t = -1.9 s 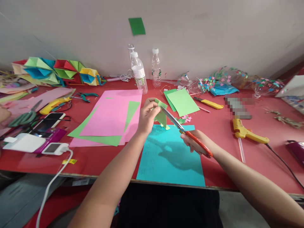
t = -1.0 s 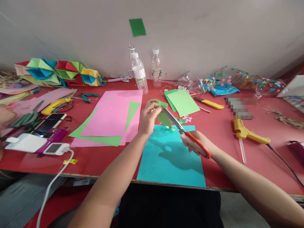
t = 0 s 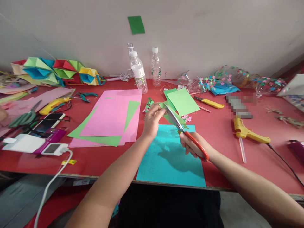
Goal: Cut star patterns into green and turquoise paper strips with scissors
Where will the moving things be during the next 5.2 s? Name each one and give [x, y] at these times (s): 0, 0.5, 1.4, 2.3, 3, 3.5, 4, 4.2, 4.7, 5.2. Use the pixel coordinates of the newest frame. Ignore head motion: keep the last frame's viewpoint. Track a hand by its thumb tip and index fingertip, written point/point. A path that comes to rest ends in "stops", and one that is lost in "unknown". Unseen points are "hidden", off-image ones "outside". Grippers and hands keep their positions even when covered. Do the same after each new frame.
light green paper strip with star cutouts: [170, 117] [167, 116] [160, 108] [160, 103] [161, 102] [160, 102] [160, 102] [160, 102] [161, 103] [161, 108]
left hand: [165, 109]/[164, 116] [162, 109]/[162, 116] [159, 104]/[159, 107] [160, 108]/[160, 113] [161, 108]/[161, 112] [161, 107]/[161, 111] [160, 107]/[160, 112] [160, 108]/[160, 112] [162, 108]/[161, 112] [163, 108]/[163, 112]

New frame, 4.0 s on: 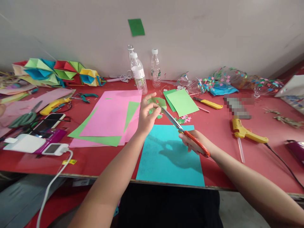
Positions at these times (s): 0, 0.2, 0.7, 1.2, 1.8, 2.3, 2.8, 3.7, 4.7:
red-handled scissors: [183, 132] [183, 132] [182, 132] [183, 131] [182, 132] [194, 120] [195, 118] [201, 112] [189, 126]
light green paper strip with star cutouts: [160, 103] [159, 103] [160, 104] [161, 109] [160, 110] [165, 112] [179, 123] [168, 119] [161, 109]
left hand: [159, 108]/[159, 112] [159, 108]/[159, 112] [161, 108]/[161, 113] [163, 109]/[162, 113] [162, 108]/[162, 112] [171, 114]/[170, 115] [181, 126]/[181, 127] [164, 113]/[167, 107] [166, 108]/[165, 107]
right hand: [175, 136]/[188, 144] [174, 136]/[187, 144] [175, 135]/[184, 145] [175, 134]/[184, 146] [174, 135]/[186, 144] [181, 129]/[185, 134] [183, 127]/[187, 131] [189, 118]/[190, 123] [179, 130]/[186, 136]

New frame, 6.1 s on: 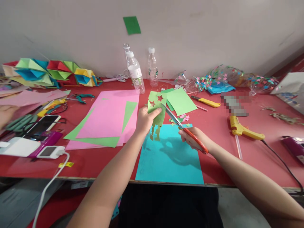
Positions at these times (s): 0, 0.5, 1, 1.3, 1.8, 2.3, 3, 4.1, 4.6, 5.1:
red-handled scissors: [183, 129] [184, 128] [183, 128] [182, 129] [181, 130] [181, 130] [184, 128] [187, 122] [186, 124] [182, 130]
light green paper strip with star cutouts: [157, 112] [156, 113] [156, 113] [160, 115] [164, 116] [165, 116] [158, 117] [167, 113] [166, 114] [158, 112]
left hand: [162, 108]/[161, 107] [162, 108]/[160, 107] [160, 108]/[159, 109] [161, 108]/[161, 110] [164, 107]/[165, 108] [164, 107]/[163, 108] [162, 108]/[162, 107] [173, 121]/[170, 122] [167, 111]/[171, 115] unknown
right hand: [175, 132]/[185, 141] [176, 133]/[186, 141] [175, 133]/[186, 141] [176, 132]/[182, 143] [174, 130]/[179, 145] [173, 131]/[180, 145] [176, 132]/[184, 142] [185, 125]/[185, 140] [180, 125]/[184, 139] [173, 133]/[182, 141]

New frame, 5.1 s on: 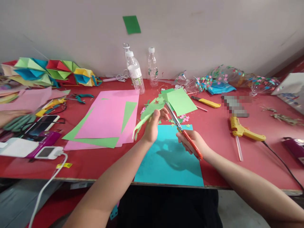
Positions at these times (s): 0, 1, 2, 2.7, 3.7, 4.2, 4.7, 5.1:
light green paper strip with star cutouts: [157, 112] [139, 107] [139, 104] [135, 104] [138, 104] [144, 104] [148, 101] [148, 101]

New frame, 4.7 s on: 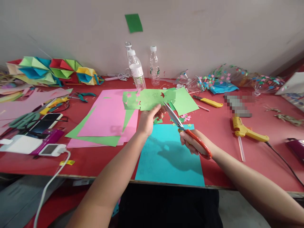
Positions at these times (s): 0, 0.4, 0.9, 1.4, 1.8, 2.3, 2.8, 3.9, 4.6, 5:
light green paper strip with star cutouts: [149, 99] [150, 99] [150, 100] [150, 99] [150, 99] [149, 100] [150, 100] [153, 112] stops
left hand: [160, 104]/[164, 112] [159, 107]/[161, 114] [160, 107]/[161, 112] [160, 107]/[161, 114] [159, 107]/[161, 114] [159, 107]/[160, 114] [159, 107]/[160, 113] [166, 109]/[168, 122] stops
right hand: [177, 132]/[185, 144] [177, 131]/[184, 146] [177, 132]/[185, 145] [177, 133]/[184, 146] [177, 133]/[185, 145] [176, 133]/[185, 145] [176, 133]/[186, 144] [177, 130]/[179, 146] [176, 130]/[181, 144] [176, 130]/[183, 144]

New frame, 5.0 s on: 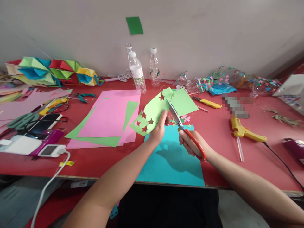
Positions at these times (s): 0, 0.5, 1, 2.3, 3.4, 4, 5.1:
light green paper strip with star cutouts: [153, 111] [153, 100] [150, 94] [156, 94] [160, 94] [160, 95] [153, 100]
left hand: [165, 109]/[167, 124] [159, 106]/[161, 120] [159, 104]/[160, 111] [160, 105]/[159, 109] [162, 106]/[158, 114] [162, 106]/[157, 114] [163, 110]/[162, 118]

